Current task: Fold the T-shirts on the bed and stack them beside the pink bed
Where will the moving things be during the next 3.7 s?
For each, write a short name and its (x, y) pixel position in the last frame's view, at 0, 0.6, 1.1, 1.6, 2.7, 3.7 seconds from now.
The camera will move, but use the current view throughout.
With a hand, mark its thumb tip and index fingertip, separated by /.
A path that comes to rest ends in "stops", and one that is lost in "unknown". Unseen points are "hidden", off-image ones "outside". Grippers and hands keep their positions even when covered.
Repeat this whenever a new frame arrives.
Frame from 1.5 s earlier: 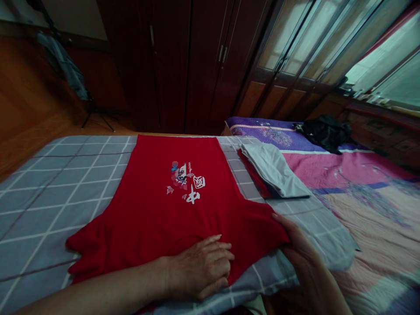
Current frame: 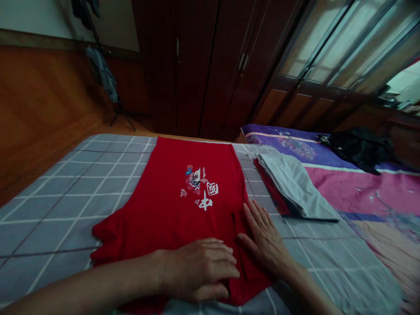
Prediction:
left hand: (228, 297)/(239, 279) (115, 220)/(100, 222) (106, 215)/(117, 203) (118, 221)/(133, 211) (138, 206)/(142, 207) (154, 236)/(165, 205)
right hand: (239, 235)/(239, 208) outside/(122, 289) outside/(99, 310) outside/(99, 314) (145, 267)/(147, 260) (245, 227)/(242, 209)

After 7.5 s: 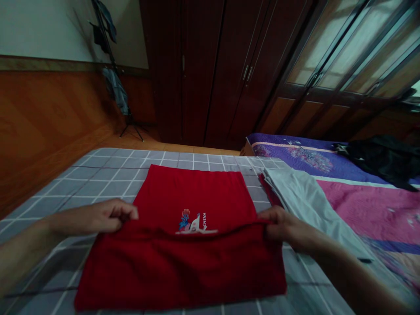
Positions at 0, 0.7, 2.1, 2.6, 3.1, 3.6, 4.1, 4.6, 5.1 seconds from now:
red T-shirt: (189, 238) (194, 210) (195, 210) (193, 209) (194, 209) (199, 208) (192, 207) (195, 206) (192, 203)
left hand: (126, 217)/(135, 219) (165, 168)/(164, 166) (180, 192)/(185, 175) (182, 191)/(186, 174) (184, 192)/(185, 175) (191, 210)/(191, 189) (181, 211)/(184, 193) stops
right hand: (266, 237)/(262, 242) (233, 174)/(233, 178) (211, 189)/(219, 175) unknown

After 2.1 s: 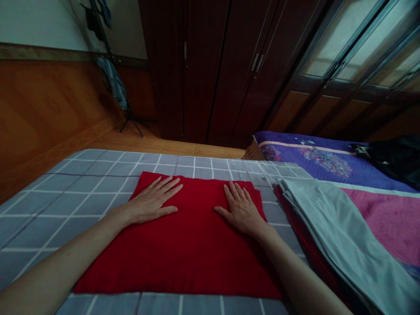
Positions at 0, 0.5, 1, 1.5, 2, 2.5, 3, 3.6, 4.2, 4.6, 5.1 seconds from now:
left hand: (176, 209)/(183, 186) (178, 209)/(183, 185) (180, 210)/(182, 185) (189, 237)/(189, 207) (176, 239)/(180, 213) (175, 242)/(179, 215) stops

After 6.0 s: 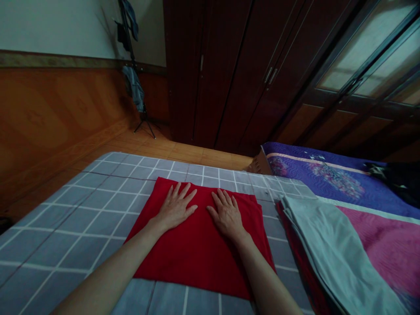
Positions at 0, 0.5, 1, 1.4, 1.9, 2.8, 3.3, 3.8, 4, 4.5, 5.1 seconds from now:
red T-shirt: (201, 234) (202, 236) (199, 237) (198, 237) (199, 234) (204, 234) (199, 237) (194, 234) (184, 233) (167, 222) (164, 222)
left hand: (195, 207)/(196, 191) (190, 204)/(188, 187) (179, 196)/(176, 182) (169, 189)/(167, 178) (200, 207)/(201, 192) (175, 206)/(172, 188) (140, 219)/(140, 203) (132, 215)/(134, 202) (132, 214)/(134, 202) (131, 214)/(136, 204) (132, 216)/(138, 206)
right hand: (208, 208)/(212, 194) (219, 206)/(227, 192) (226, 205)/(235, 192) (230, 203)/(238, 191) (199, 208)/(205, 195) (244, 218)/(253, 205) (262, 260)/(270, 267) (256, 255)/(255, 247) (235, 234)/(237, 222) (139, 224)/(139, 213) (120, 255)/(127, 225)

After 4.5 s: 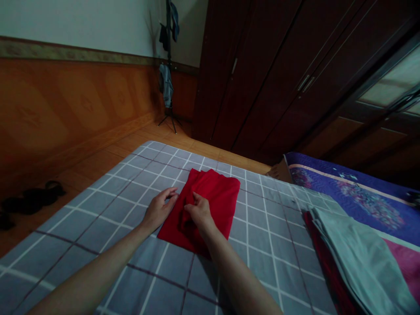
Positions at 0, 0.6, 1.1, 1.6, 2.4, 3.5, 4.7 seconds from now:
red T-shirt: (207, 208) (204, 208) (202, 211) (208, 210) (217, 249) (220, 252) (215, 249)
left hand: (177, 196)/(178, 188) (179, 197)/(180, 190) (179, 203)/(182, 189) (185, 216)/(188, 199) (201, 193)/(199, 187) (211, 210)/(221, 199) (221, 235)/(220, 204)
right hand: (187, 204)/(186, 196) (172, 226)/(176, 204) (221, 259)/(211, 240) (241, 246)/(229, 248) outside/(205, 261) outside/(191, 292) (220, 226)/(227, 201)

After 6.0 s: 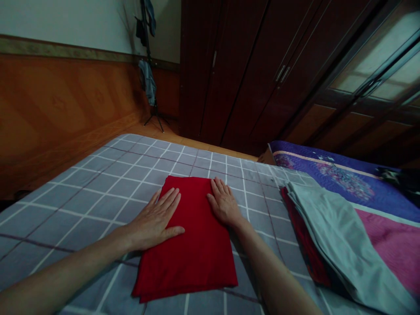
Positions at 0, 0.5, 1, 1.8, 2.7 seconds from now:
left hand: (184, 231)/(186, 196) (202, 311)/(224, 258) (204, 304)/(235, 284) (174, 187)/(169, 176) (176, 191)/(174, 183)
right hand: (209, 195)/(212, 181) (219, 188)/(221, 177) (208, 191)/(211, 178) (216, 189)/(222, 181) (208, 260)/(219, 236)

